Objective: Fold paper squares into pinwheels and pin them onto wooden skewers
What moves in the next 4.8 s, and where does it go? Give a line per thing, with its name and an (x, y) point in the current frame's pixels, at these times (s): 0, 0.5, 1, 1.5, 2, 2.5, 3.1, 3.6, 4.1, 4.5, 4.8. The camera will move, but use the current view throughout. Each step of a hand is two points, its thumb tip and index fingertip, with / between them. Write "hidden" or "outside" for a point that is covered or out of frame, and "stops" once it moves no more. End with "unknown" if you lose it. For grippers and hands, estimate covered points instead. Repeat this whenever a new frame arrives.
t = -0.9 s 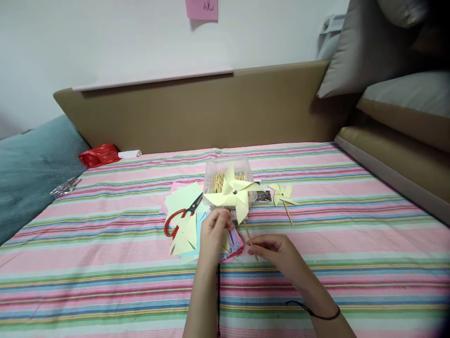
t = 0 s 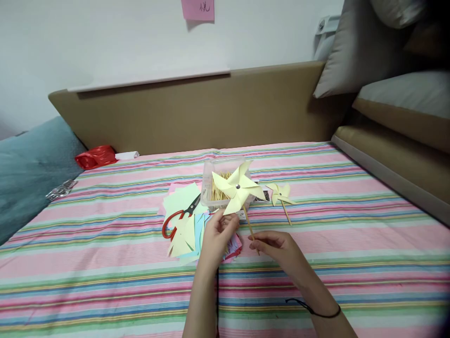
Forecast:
yellow paper pinwheel on wooden skewer: (238, 188) (231, 182) (292, 164) (301, 192) stops
yellow paper square with diagonal cuts: (183, 236) (183, 236) (183, 236) (183, 236) (183, 236) (183, 236) (185, 233) (196, 227) (240, 229) (260, 217) (262, 216)
left hand: (239, 216)/(237, 219) (252, 221)/(249, 219) (239, 214)/(236, 212) (232, 211)/(228, 206) (223, 211)/(218, 202) (174, 221)/(166, 221) (194, 221)/(189, 212) (190, 215)/(178, 207) (223, 211)/(215, 207) (198, 211)/(193, 212) (182, 232)/(174, 241)
right hand: (251, 241)/(247, 242) (249, 240)/(247, 242) (296, 220)/(293, 217) (320, 231)/(319, 236) (316, 231)/(315, 235) (309, 218)/(307, 222) (253, 236)/(248, 243) (254, 233)/(250, 236) (264, 224)/(249, 229) (272, 218)/(267, 219) (276, 217)/(271, 214)

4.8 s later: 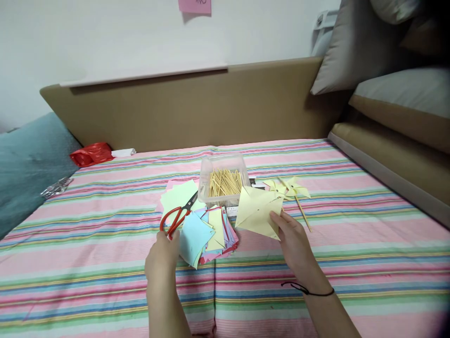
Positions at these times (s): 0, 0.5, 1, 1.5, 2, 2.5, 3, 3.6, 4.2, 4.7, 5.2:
yellow paper square with diagonal cuts: (257, 211) (258, 211) (257, 212) (253, 217) (252, 218) (250, 221) (250, 220) (249, 218) (248, 216) (250, 217) (254, 219)
light blue paper square: (194, 238) (191, 235) (188, 230) stops
right hand: (271, 212)/(266, 210) (271, 213)/(268, 211) (270, 213)/(266, 211) (263, 214)/(259, 219) (263, 215)/(258, 216) (271, 212)/(265, 214) (267, 212)/(262, 216) (264, 217)/(262, 213) (259, 221)/(256, 220) (258, 217)/(264, 212) (259, 216)/(270, 207)

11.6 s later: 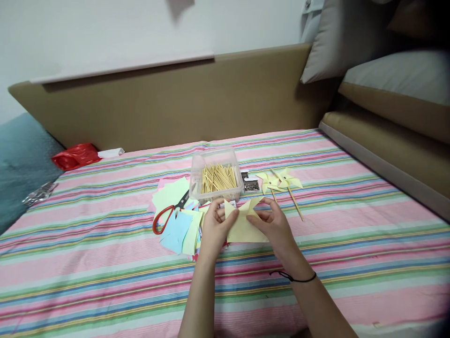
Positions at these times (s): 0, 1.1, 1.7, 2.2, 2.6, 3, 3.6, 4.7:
left hand: (242, 210)/(231, 202) (244, 213)/(231, 203) (245, 214)/(230, 202) (246, 216)/(228, 201) (241, 212)/(226, 200) (231, 216)/(232, 212) (232, 215)/(238, 216) (246, 219)/(240, 219)

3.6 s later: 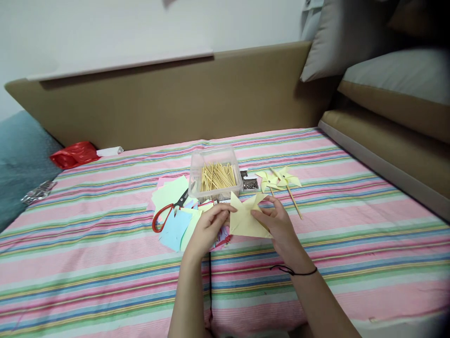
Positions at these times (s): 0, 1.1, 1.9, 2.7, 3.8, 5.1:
left hand: (231, 213)/(237, 214) (244, 217)/(239, 217) (244, 214)/(236, 215) (245, 213)/(227, 196) (242, 212)/(225, 198) (245, 215)/(227, 200)

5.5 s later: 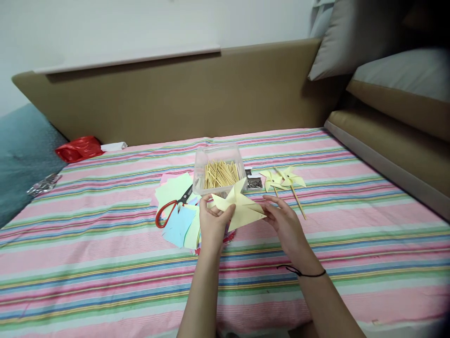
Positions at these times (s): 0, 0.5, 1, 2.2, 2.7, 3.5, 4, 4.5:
yellow paper square with diagonal cuts: (236, 207) (238, 204) (242, 205) (247, 205) (248, 205) (243, 205) (249, 213) (250, 214)
left hand: (236, 204)/(216, 197) (236, 201)/(218, 199) (242, 204)/(220, 200) (247, 204)/(224, 202) (248, 205)/(225, 202) (243, 203)/(221, 202) (250, 212)/(229, 203) (250, 213)/(231, 199)
right hand: (265, 200)/(264, 197) (252, 211)/(246, 203) (249, 209)/(248, 209) (250, 206)/(249, 204) (250, 206)/(250, 205) (254, 203)/(253, 200) (254, 212)/(263, 195) (252, 213)/(264, 195)

